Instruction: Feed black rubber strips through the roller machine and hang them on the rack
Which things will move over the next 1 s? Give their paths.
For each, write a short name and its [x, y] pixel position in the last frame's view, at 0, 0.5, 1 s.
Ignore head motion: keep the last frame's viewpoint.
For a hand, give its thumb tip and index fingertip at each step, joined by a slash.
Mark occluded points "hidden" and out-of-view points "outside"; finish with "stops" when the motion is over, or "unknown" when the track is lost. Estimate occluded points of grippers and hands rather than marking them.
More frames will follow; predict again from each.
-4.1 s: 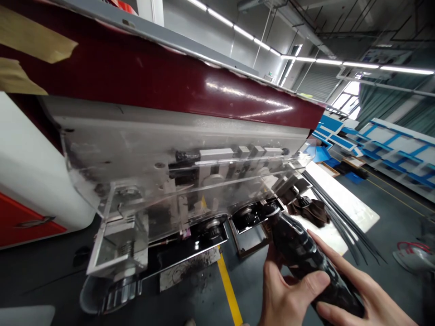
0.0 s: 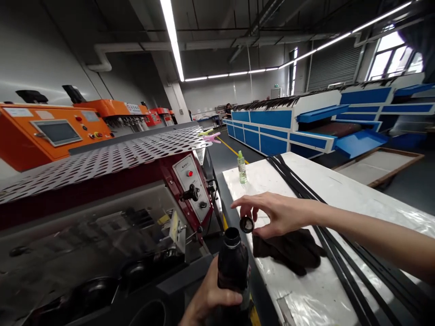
black plastic bottle: [233, 273] [243, 274] [248, 291]
white bottle cap: [247, 224] [249, 238] [255, 251]
left hand: [239, 302]/[243, 262] [253, 307]/[248, 264] outside/[265, 306]
right hand: [260, 237]/[231, 213] [263, 256]/[239, 235] [269, 269]/[246, 265]

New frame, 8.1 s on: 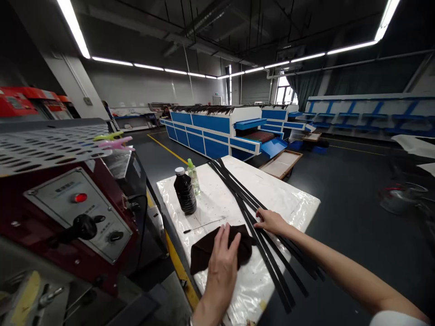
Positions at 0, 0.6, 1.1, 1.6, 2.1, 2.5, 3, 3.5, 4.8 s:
black rubber strip: [258, 228] [233, 207] [116, 220] hidden hidden hidden hidden hidden outside
left hand: [232, 253]/[242, 236] [239, 261]/[237, 266] unknown
right hand: [257, 226]/[258, 219] [225, 179]/[224, 181] unknown

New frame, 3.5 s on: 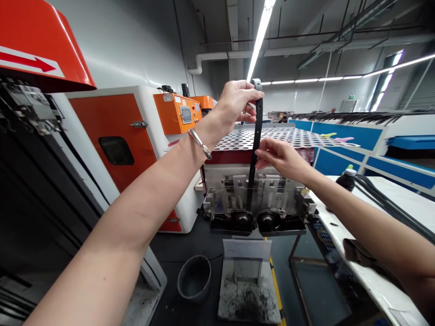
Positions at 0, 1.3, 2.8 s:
black rubber strip: [259, 107] [256, 152] [256, 252]
left hand: [264, 95]/[259, 97] [242, 295]/[241, 297] outside
right hand: [255, 154]/[262, 157] [257, 243]/[256, 237] [275, 323]/outside

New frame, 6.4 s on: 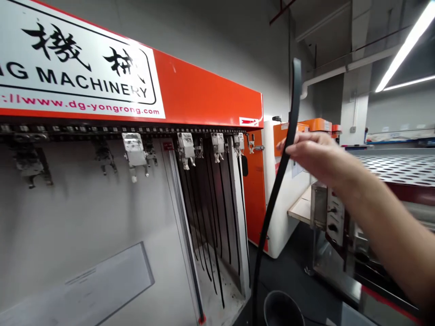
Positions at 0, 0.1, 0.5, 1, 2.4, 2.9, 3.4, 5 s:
black rubber strip: hidden [259, 208] [232, 210] [224, 203] hidden hidden hidden hidden

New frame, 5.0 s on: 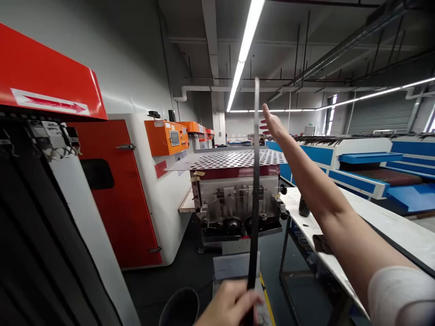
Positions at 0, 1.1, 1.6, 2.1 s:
black rubber strip: [256, 195] [242, 125] [239, 141] [240, 154]
left hand: [254, 271]/[262, 289] [247, 108]/[244, 111] [245, 136]/[244, 136] [245, 147]/[243, 148]
right hand: [268, 104]/[260, 117] [240, 155]/[246, 158] [238, 170]/[239, 172] [242, 179]/[245, 181]

